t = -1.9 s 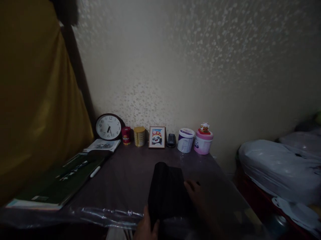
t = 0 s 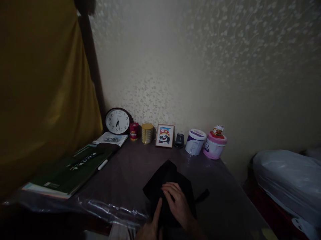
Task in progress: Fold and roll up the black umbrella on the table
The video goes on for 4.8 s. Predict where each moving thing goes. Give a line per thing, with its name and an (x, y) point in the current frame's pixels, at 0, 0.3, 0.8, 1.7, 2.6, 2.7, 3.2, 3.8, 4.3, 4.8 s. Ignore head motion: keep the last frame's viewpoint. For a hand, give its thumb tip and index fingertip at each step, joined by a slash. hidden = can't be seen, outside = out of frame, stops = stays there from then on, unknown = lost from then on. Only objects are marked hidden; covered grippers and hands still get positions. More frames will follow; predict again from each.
left hand: (157, 228)/(158, 200) (158, 229)/(155, 201) (157, 227)/(154, 200) (158, 224)/(152, 201) (157, 221)/(151, 200) (157, 221)/(151, 200) (156, 222)/(151, 200) (157, 227)/(153, 196) (156, 226)/(159, 200) (156, 224)/(155, 200)
right hand: (165, 189)/(160, 188) (167, 173)/(164, 169) (156, 182)/(154, 182) (196, 193)/(192, 192) (191, 189)/(189, 190) (189, 187)/(186, 187) (165, 171)/(166, 165) (158, 173)/(164, 165) (160, 177)/(158, 171) (167, 170)/(164, 164)

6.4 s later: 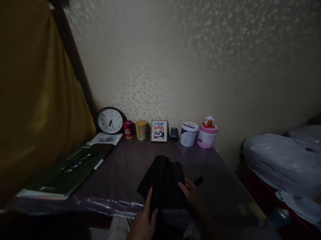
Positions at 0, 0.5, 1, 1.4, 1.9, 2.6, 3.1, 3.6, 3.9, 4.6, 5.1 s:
left hand: (154, 207)/(149, 189) (154, 207)/(150, 189) (153, 209)/(146, 191) (152, 216)/(156, 189) (152, 211)/(150, 189) (152, 210)/(148, 190) (151, 209)/(146, 191) (150, 206)/(145, 190) (151, 208)/(145, 191) stops
right hand: (180, 182)/(179, 181) (163, 167)/(164, 162) (149, 171)/(154, 163) (148, 171)/(152, 162) (160, 179)/(155, 174) (149, 171)/(147, 171) (173, 176)/(168, 176) (181, 176)/(179, 180) (182, 179)/(180, 179) (185, 174)/(183, 174) (178, 172)/(176, 176)

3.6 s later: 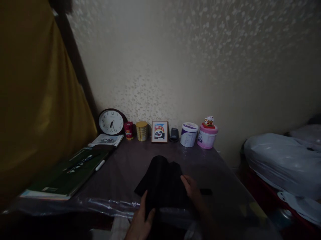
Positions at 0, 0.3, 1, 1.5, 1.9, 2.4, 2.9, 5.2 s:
left hand: (151, 206)/(146, 190) (152, 208)/(146, 191) (153, 210)/(147, 191) (152, 209)/(146, 192) (151, 208)/(147, 191) (151, 210)/(147, 187) (151, 209)/(148, 190) (153, 212)/(151, 207)
right hand: (181, 176)/(179, 181) (183, 179)/(181, 179) (186, 174)/(183, 175) (178, 172)/(177, 176) (158, 162)/(160, 158) (150, 166)/(154, 159) (156, 176)/(151, 174) (162, 215)/(159, 212)

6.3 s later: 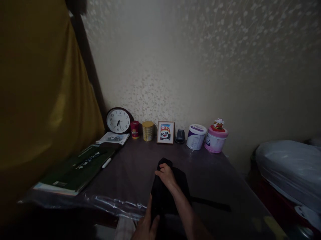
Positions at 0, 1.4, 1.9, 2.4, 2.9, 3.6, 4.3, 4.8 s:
right hand: (156, 172)/(159, 167) (153, 173)/(151, 174) (190, 182)/(186, 180) (183, 181)/(182, 179) (158, 169)/(160, 163) (150, 178)/(150, 172) (159, 164)/(155, 163) (154, 197)/(146, 198)

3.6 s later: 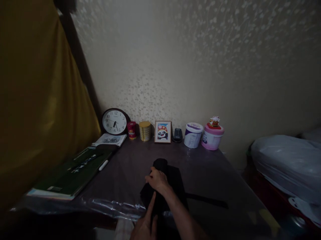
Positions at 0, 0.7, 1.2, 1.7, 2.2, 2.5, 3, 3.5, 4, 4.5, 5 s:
left hand: (155, 215)/(153, 194) (153, 212)/(149, 195) (151, 217)/(148, 202) (153, 211)/(149, 194) (153, 211)/(149, 194) (153, 212)/(150, 194) (153, 212)/(148, 196) (154, 213)/(152, 193) (151, 211)/(149, 195) (153, 210)/(149, 194) (154, 213)/(143, 194)
right hand: (148, 178)/(148, 172) (156, 164)/(153, 163) (152, 197)/(144, 198) (184, 178)/(181, 179) (174, 173)/(173, 172) (163, 168)/(164, 164) (153, 171)/(154, 167) (148, 174)/(149, 171) (157, 177)/(153, 175) (154, 165)/(153, 160) (147, 200)/(140, 202)

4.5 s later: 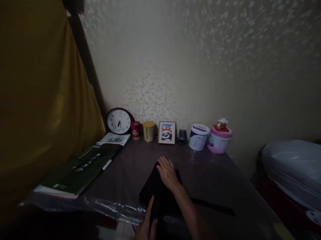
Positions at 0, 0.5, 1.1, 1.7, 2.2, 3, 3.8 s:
left hand: (155, 215)/(152, 197) (157, 219)/(145, 197) (155, 217)/(151, 197) (154, 215)/(149, 196) (154, 213)/(149, 196) (153, 213)/(143, 195) (154, 214)/(150, 196)
right hand: (158, 167)/(156, 162) (150, 205)/(143, 206) (144, 209)/(142, 214) (185, 183)/(182, 180) (174, 177)/(175, 173) (154, 176)/(154, 170) (159, 181)/(156, 173)

